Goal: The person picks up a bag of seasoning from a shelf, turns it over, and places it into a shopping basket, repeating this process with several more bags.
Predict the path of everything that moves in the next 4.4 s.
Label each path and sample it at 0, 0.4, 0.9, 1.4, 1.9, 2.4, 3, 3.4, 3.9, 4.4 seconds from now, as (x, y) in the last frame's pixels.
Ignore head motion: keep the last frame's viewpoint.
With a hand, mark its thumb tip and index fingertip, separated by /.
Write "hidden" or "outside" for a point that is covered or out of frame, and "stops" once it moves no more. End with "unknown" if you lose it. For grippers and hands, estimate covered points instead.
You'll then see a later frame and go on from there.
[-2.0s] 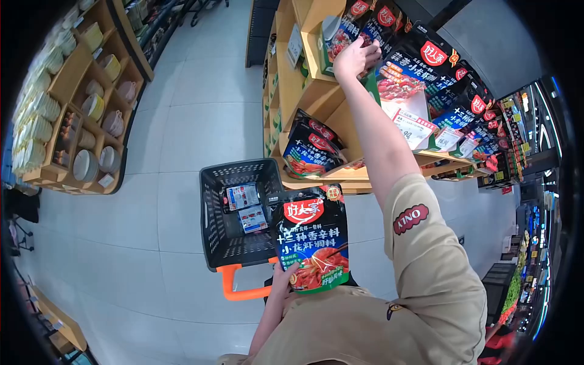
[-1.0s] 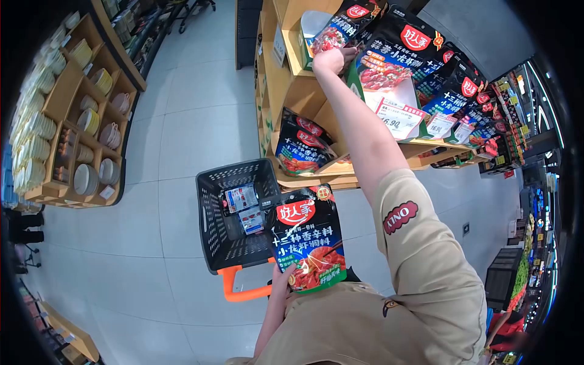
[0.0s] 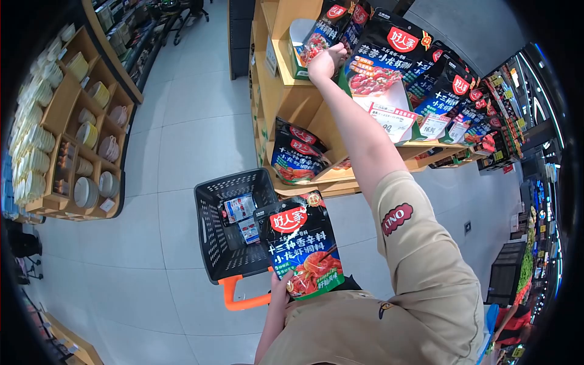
black and blue seasoning bag with green bottom: (300, 245) (301, 245) (300, 247) (306, 249) (365, 252) (339, 273) (276, 264) (213, 270) (209, 286) (212, 302)
left hand: (291, 272)/(287, 266) (293, 271)/(289, 265) (293, 272)/(289, 266) (297, 272)/(293, 265) (357, 276)/(353, 269) (340, 290)/(334, 284) (275, 285)/(268, 278) (233, 286)/(228, 287) (229, 291)/(231, 299) (232, 304)/(227, 315)
right hand: (326, 51)/(340, 49) (318, 50)/(325, 46) (324, 59)/(344, 53) (335, 178)/(342, 156) (375, 259)/(370, 253) (352, 269)/(348, 267) (294, 262)/(292, 257) (277, 245)/(273, 244) (265, 225)/(265, 226) (255, 216)/(256, 215)

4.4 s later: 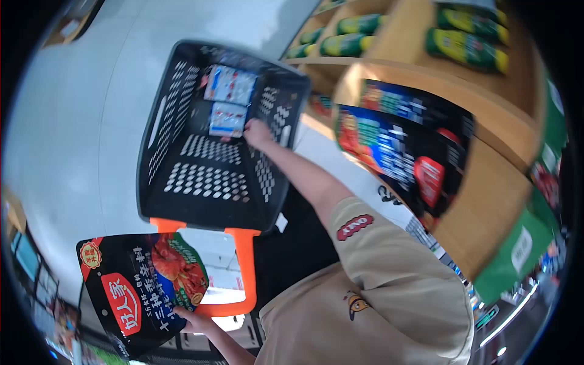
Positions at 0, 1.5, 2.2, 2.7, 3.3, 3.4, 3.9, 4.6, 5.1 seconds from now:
black and blue seasoning bag with green bottom: (141, 287) (151, 297) (135, 280) (202, 327) (186, 346) (181, 340) (80, 281) (139, 299) (166, 304)
black and blue seasoning bag with green bottom: (229, 85) (239, 99) (312, 213) (362, 284) (267, 281) (264, 276) (113, 236) (177, 280) (207, 295)
left hand: (172, 306)/(162, 309) (182, 316)/(178, 320) (174, 306)/(174, 296) (184, 340)/(186, 318) (228, 351)/(240, 331) (222, 346)/(231, 329) (144, 295)/(148, 283) unknown
right hand: (246, 132)/(247, 129) (249, 101)/(246, 101) (345, 243)/(314, 247) (385, 309)/(364, 316) (321, 277)/(304, 281) (317, 268)/(304, 278) (263, 161)/(259, 161) (241, 108)/(249, 106) (235, 114)/(256, 108)

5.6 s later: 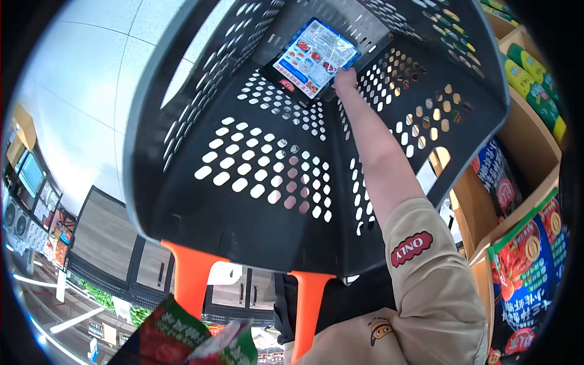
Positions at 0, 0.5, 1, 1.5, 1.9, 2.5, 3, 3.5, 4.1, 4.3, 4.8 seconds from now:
black and blue seasoning bag with green bottom: (162, 336) (86, 355) hidden hidden hidden hidden hidden hidden hidden hidden hidden
black and blue seasoning bag with green bottom: (224, 347) (129, 305) hidden hidden hidden hidden hidden hidden outside hidden hidden
black and blue seasoning bag with green bottom: (312, 60) (349, 130) hidden hidden hidden outside hidden hidden outside (441, 324) (358, 94)
left hand: outside (166, 363)/(165, 344) outside outside outside unknown
right hand: (334, 69)/(340, 71) (388, 116)/(386, 113) outside outside unknown

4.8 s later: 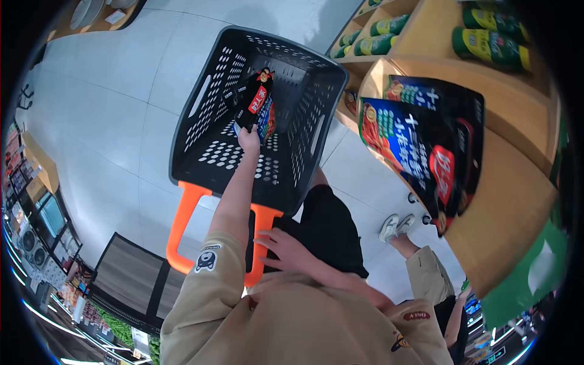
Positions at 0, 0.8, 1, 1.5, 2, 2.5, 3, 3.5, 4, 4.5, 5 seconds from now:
black and blue seasoning bag with green bottom: (258, 107) (266, 99) (265, 95) hidden hidden hidden hidden (268, 92) stops
garlic seasoning bag with orange bottom: hidden hidden hidden hidden hidden hidden hidden hidden hidden outside (431, 349)
garlic seasoning bag with orange bottom: hidden hidden hidden hidden hidden hidden hidden hidden hidden outside (435, 352)
left hand: (255, 125)/(253, 127) (266, 117)/(262, 115) (269, 118)/(267, 109) unknown
right hand: (263, 261)/(260, 242) (297, 223)/(295, 214) (308, 226)/(307, 218) (345, 260)/(342, 250) (366, 267)/(365, 257) (370, 267)/(370, 257) (371, 268)/(372, 257) (371, 271)/(372, 262) outside outside/(431, 357) (455, 362)/(464, 355)

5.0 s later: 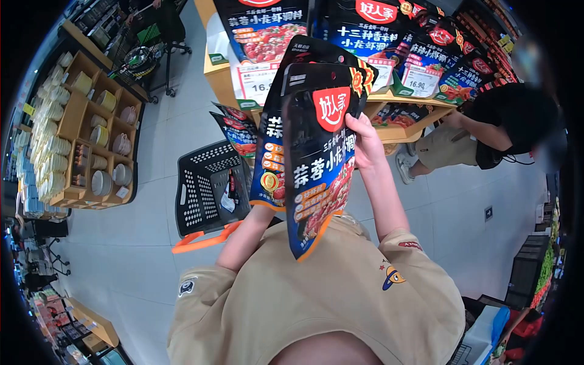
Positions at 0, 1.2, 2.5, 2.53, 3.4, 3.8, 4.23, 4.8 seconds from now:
garlic seasoning bag with orange bottom: (321, 155) (329, 136) (326, 12) (325, 6) (269, 21) (268, 26) (268, 27) (272, 23)
garlic seasoning bag with orange bottom: (276, 141) (286, 60) (236, 115) (233, 116) (206, 134) (209, 127) (199, 116) (179, 32)
left hand: (269, 150)/(296, 142) (303, 139)/(304, 131) (194, 138)/(214, 131) (193, 139)/(213, 131) (176, 163)/(190, 151) (177, 158)/(193, 147) (178, 141)/(183, 134) (155, 53)/(153, 48)
right hand: (344, 115)/(337, 104) (356, 99)/(353, 91) (364, 19)/(381, 5) (361, 15)/(380, 1) (287, 23)/(293, 14) (291, 26)/(296, 25) (295, 25)/(305, 23) (299, 26)/(308, 32)

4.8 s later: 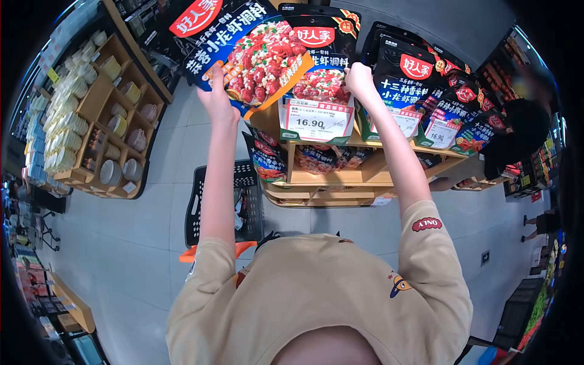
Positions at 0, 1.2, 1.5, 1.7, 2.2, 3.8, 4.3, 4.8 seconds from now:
garlic seasoning bag with orange bottom: (321, 60) (301, 15) (301, 15) (301, 15) (301, 15) (301, 15) (301, 15) hidden
garlic seasoning bag with orange bottom: (242, 50) (324, 65) (322, 72) (323, 75) (329, 76) stops
garlic seasoning bag with orange bottom: hidden hidden hidden hidden hidden (248, 3) (235, 32) (210, 104)
left hand: (215, 65)/(211, 58) (296, 61)/(295, 64) (286, 52)/(291, 58) (281, 57)/(280, 56) (253, 50)/(256, 48) outside unknown
right hand: (345, 69)/(351, 75) (354, 93)/(358, 91) (354, 101)/(358, 96) (358, 100)/(367, 89) (355, 160)/(357, 157) (352, 209)/(352, 204) unknown

